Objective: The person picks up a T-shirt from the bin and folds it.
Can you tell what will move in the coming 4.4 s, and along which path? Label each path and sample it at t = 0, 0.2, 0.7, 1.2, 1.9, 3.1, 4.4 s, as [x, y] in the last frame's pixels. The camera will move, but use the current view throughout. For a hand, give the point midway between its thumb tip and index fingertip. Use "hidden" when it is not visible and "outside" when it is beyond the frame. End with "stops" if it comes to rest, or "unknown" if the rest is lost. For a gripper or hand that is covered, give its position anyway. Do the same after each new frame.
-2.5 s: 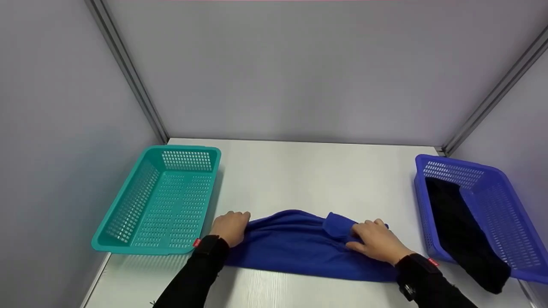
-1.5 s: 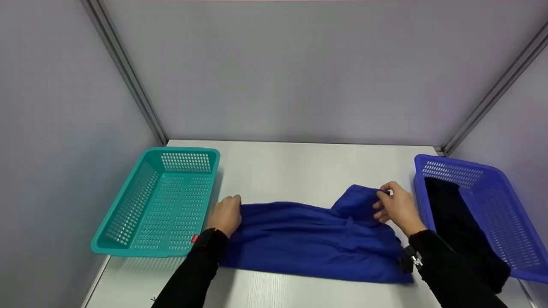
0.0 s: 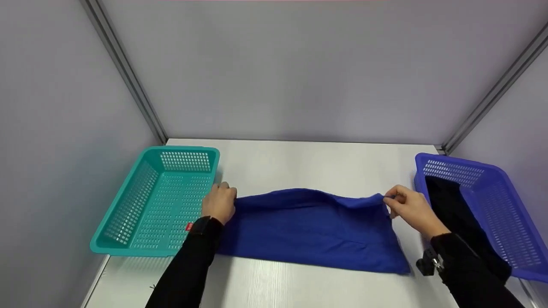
blue T-shirt: [312, 231] [313, 233] [313, 236] [312, 237] [312, 237] [299, 233] [312, 197]
left hand: [230, 199] [228, 199] [227, 204] [247, 221] [245, 228] [279, 249] [289, 239]
right hand: [383, 200] [388, 217] [394, 249] [369, 241] [352, 238] [317, 242] [323, 225]

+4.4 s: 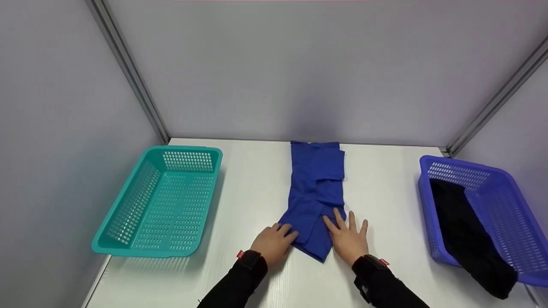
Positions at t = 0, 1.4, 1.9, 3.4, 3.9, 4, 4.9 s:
blue T-shirt: [315, 198] [317, 197] [320, 215] [320, 221] stops
left hand: [292, 241] [301, 243] [307, 251] [298, 205] [296, 256] [293, 263] [295, 264]
right hand: [326, 227] [343, 244] [345, 251] [344, 212] [338, 259] [340, 266] [347, 266]

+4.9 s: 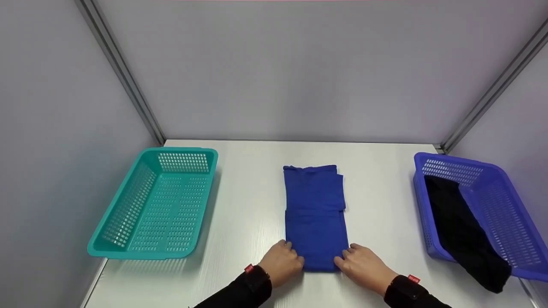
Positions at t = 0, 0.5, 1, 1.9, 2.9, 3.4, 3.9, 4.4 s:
blue T-shirt: [315, 221] [314, 216] [316, 227] [314, 233] [314, 237] [313, 239] [314, 241] hidden
left hand: [291, 263] [286, 252] [284, 247] [285, 204] [281, 210] [281, 220] [281, 233] unknown
right hand: [343, 264] [349, 252] [348, 244] [335, 203] [333, 213] [338, 221] [336, 232] unknown

